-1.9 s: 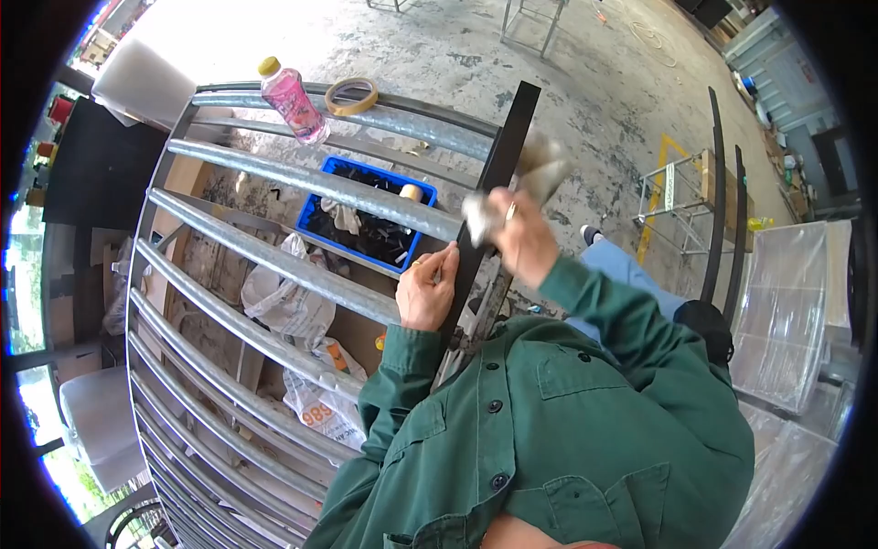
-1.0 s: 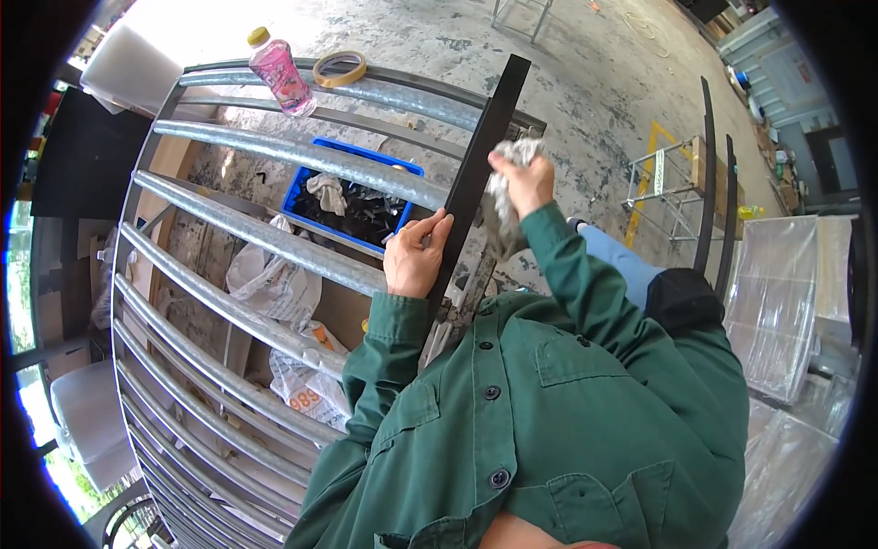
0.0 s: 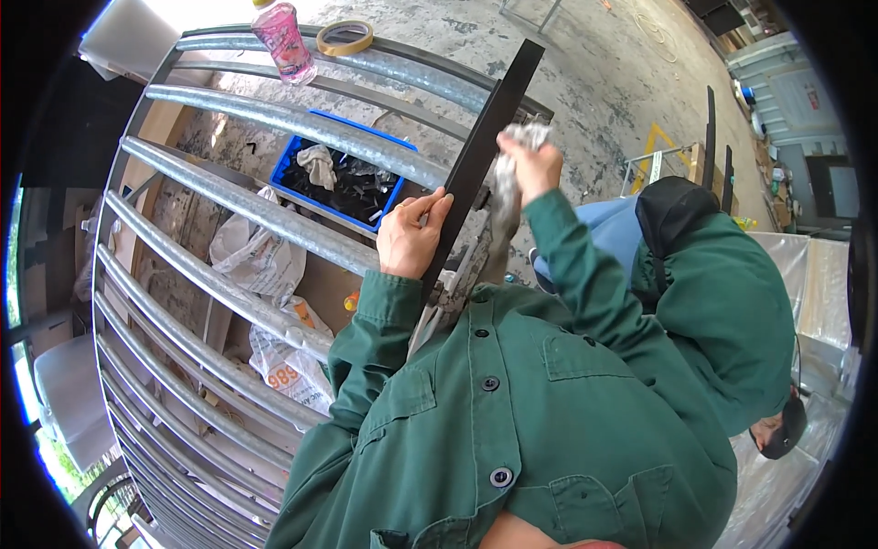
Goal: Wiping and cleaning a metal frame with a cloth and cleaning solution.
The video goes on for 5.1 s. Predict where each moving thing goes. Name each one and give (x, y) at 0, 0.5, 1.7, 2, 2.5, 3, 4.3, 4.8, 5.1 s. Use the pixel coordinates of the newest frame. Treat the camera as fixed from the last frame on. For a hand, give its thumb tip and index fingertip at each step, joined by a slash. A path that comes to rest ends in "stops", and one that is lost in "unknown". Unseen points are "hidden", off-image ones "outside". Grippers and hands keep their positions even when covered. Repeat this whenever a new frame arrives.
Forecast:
white stained cleaning cloth: (509, 176) (512, 163) (541, 92) (537, 92) (552, 60) (516, 148) (508, 167) (510, 156) (518, 146)
right hand: (500, 138)/(506, 141) (507, 116)/(513, 118) (539, 54)/(546, 58) (533, 65)/(542, 70) (548, 68)/(548, 60) (512, 162)/(509, 152) (508, 121)/(513, 128) (513, 113)/(518, 120) (521, 98)/(522, 106)

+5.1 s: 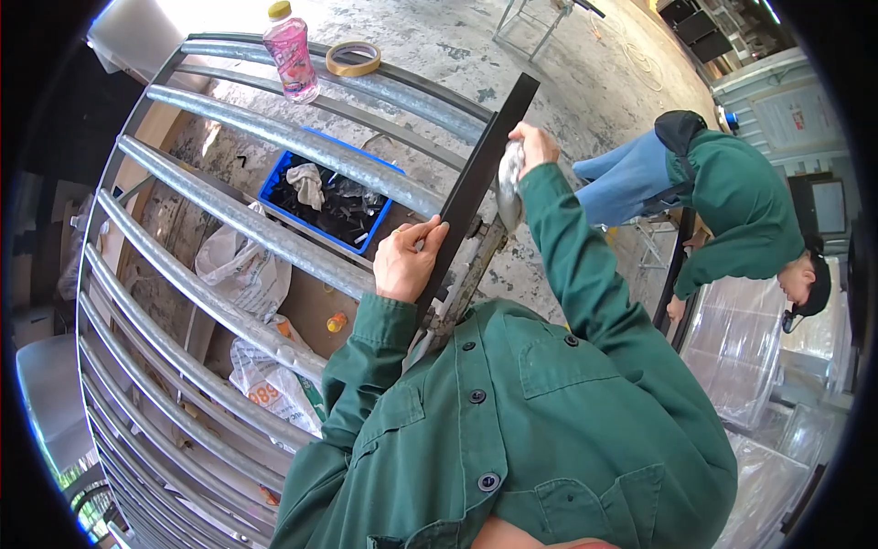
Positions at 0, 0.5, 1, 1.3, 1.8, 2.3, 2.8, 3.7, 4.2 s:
white stained cleaning cloth: (509, 174) (502, 184) (501, 187) (518, 162) (513, 174) (499, 205) (486, 242) (494, 222) (492, 226)
right hand: (515, 128)/(515, 136) (504, 144)/(507, 150) (502, 150)/(504, 152) (525, 112)/(533, 119) (515, 132)/(519, 135) (498, 166)/(504, 167) (482, 199)/(493, 201) (496, 176)/(502, 178) (498, 170)/(501, 174)

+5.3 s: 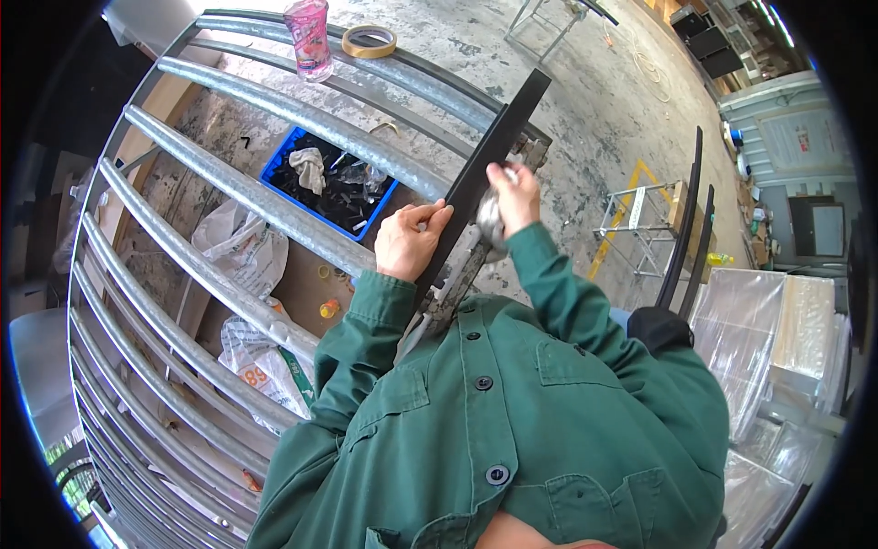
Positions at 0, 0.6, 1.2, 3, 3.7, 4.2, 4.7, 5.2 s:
white stained cleaning cloth: (491, 210) (502, 196) (513, 180) (502, 139) (520, 109) (509, 119) (521, 105) (515, 116)
right hand: (489, 164)/(498, 166) (507, 140)/(519, 138) (519, 122)/(530, 120) (516, 100)/(522, 105) (543, 80)/(548, 84) (533, 91)/(538, 91) (541, 85)/(550, 83) (537, 93)/(543, 92)

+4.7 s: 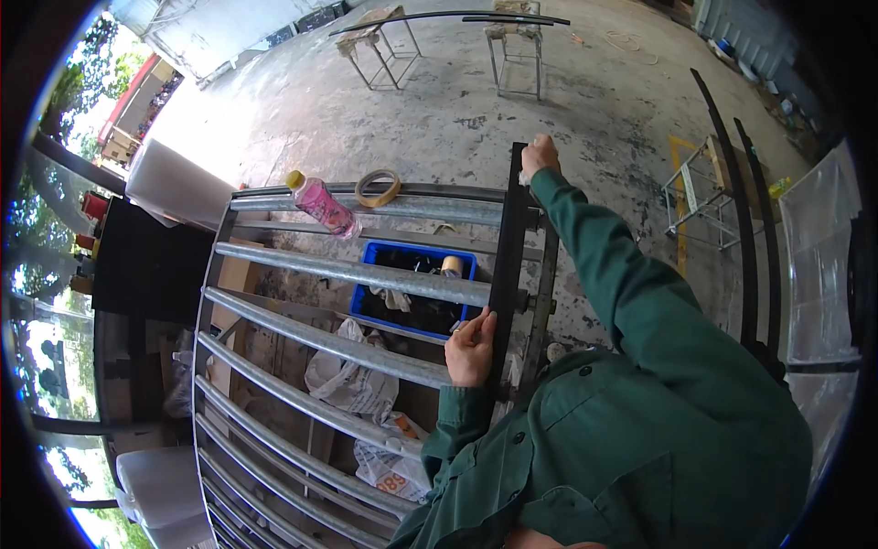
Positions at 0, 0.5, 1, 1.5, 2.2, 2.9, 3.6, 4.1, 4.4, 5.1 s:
white stained cleaning cloth: (525, 178) (527, 191) (524, 185) (563, 177) (534, 154) (539, 194) (537, 194) (537, 219) (537, 339) (529, 310)
right hand: (530, 152)/(537, 143) (532, 160)/(537, 154) (528, 151)/(535, 146) (553, 136)/(554, 139) (531, 155)/(531, 144) (534, 192)/(532, 181) (530, 196)/(530, 186) (531, 215)/(529, 207) (539, 400)/(528, 397) (501, 260)/(518, 269)

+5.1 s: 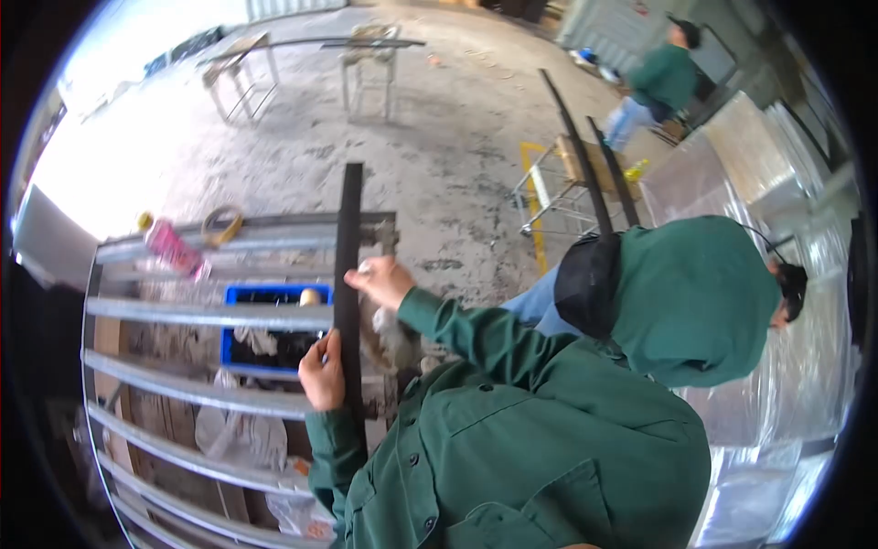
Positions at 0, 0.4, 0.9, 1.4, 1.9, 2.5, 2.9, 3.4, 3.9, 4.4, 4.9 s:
white stained cleaning cloth: (383, 318) (391, 343) (387, 340) (395, 327) (389, 338) (390, 339) (389, 333) (392, 341) (391, 331) (400, 326) (392, 331)
right hand: (347, 273)/(366, 280) (354, 298)/(369, 298) (356, 304)/(370, 305) (355, 263)/(376, 271) (357, 286)/(373, 288) (358, 295)/(373, 296) (360, 304)/(374, 304) (372, 314)/(382, 319) (358, 294)/(373, 299) stops

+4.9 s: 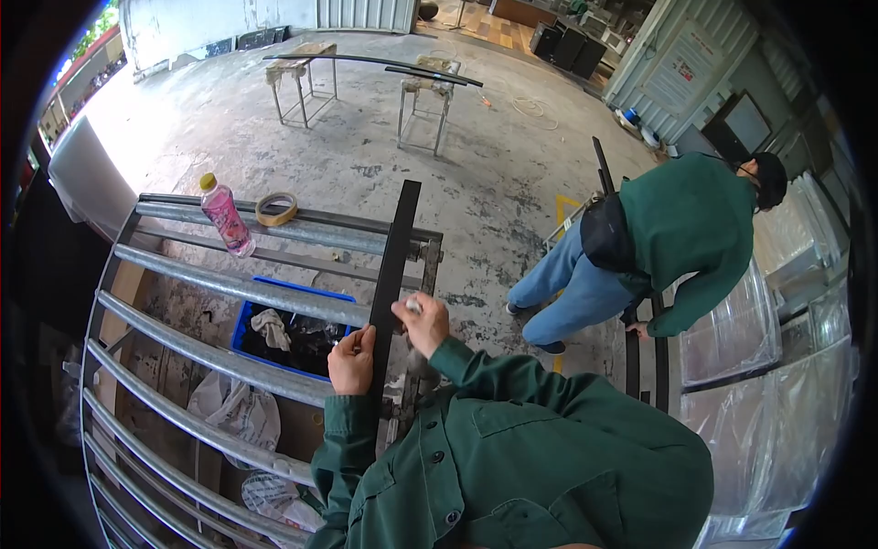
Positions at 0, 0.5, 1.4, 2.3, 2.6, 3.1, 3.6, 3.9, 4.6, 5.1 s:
white stained cleaning cloth: (416, 343) (419, 296) (414, 325) (415, 355) (415, 357) (417, 357) (412, 365) (411, 368) (432, 388) (424, 367)
right hand: (395, 305)/(401, 307) (401, 292)/(406, 297) (394, 315)/(399, 317) (394, 327)/(398, 331) (392, 333)/(399, 335) (393, 329)/(399, 332) (393, 346)/(397, 347) (392, 354)/(397, 355) (407, 371)/(418, 373) (386, 326)/(410, 333)

